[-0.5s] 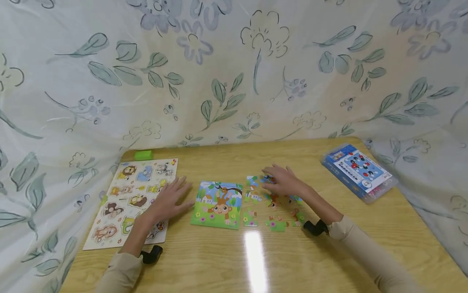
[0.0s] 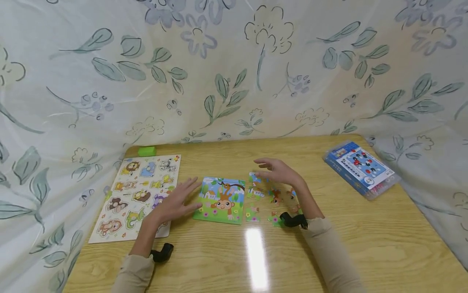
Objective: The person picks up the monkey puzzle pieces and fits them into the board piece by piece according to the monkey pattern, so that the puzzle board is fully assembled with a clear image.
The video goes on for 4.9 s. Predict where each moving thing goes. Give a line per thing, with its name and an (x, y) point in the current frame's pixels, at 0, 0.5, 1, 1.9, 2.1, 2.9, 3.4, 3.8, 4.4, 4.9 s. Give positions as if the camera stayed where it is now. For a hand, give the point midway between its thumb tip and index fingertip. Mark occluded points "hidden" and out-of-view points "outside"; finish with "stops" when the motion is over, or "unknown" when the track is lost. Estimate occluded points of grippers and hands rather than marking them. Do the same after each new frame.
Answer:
blue puzzle corner piece with white cloud: (254, 177) (254, 177) (254, 176) (255, 176) (255, 176) (253, 174) (246, 173) (241, 171) (227, 180) (214, 182)
left hand: (203, 193) (210, 200) stops
right hand: (256, 168) (253, 173) (254, 177) (254, 179) (254, 179) (251, 177) (245, 174) (240, 173) (227, 182) (213, 186)

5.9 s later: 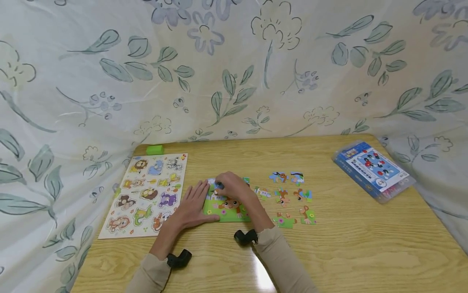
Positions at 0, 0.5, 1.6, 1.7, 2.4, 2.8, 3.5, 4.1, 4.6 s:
right hand: (216, 189) (215, 189) (215, 192) (216, 192) (218, 193) (219, 193) (216, 192) (218, 189) (239, 175)

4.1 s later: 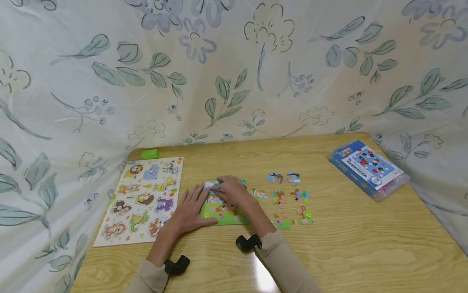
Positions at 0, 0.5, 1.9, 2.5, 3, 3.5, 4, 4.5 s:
blue puzzle edge piece with branch and monkey tail: (274, 177) (274, 177) (274, 177) (274, 177) (273, 177) (274, 177) (271, 176) (263, 174)
right hand: (214, 192) (235, 177) (277, 177) (277, 179) (277, 180) (277, 181) (275, 176) (267, 176)

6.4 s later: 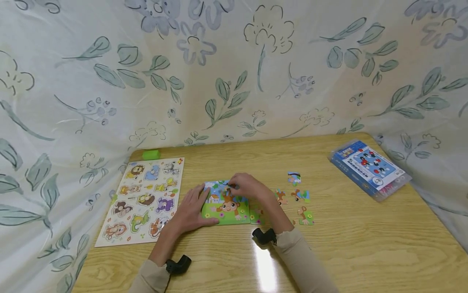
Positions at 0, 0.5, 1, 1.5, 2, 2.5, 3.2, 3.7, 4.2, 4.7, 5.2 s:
right hand: (230, 190) (228, 192) (226, 192) (226, 194) (225, 194) (219, 196) (217, 196) (218, 195) (226, 197) (232, 196) (258, 178)

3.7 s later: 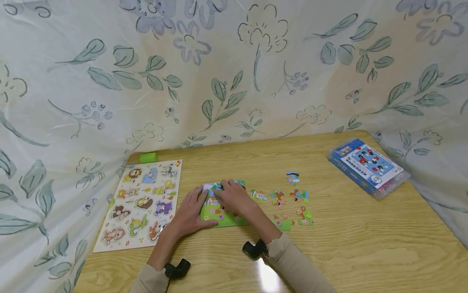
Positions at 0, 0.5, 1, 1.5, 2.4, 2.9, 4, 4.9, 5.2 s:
blue puzzle corner piece with dark branch: (292, 177) (292, 177) (292, 177) (292, 177) (292, 178) (292, 178) (292, 178) (280, 174) (262, 182)
right hand: (216, 196) (225, 198) (230, 197) (257, 178) (292, 180) (294, 184) (293, 183) (281, 179) (263, 187)

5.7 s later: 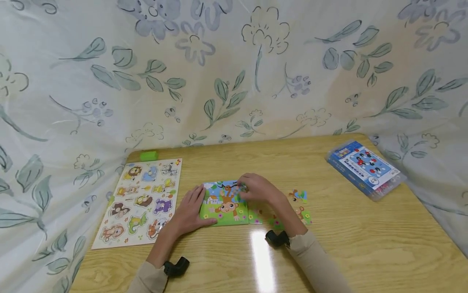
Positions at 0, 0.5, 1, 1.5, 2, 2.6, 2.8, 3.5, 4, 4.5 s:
right hand: (241, 191) (236, 193) (236, 196) (236, 196) (236, 196) (236, 197) (236, 197) (247, 190) (264, 196) (257, 203)

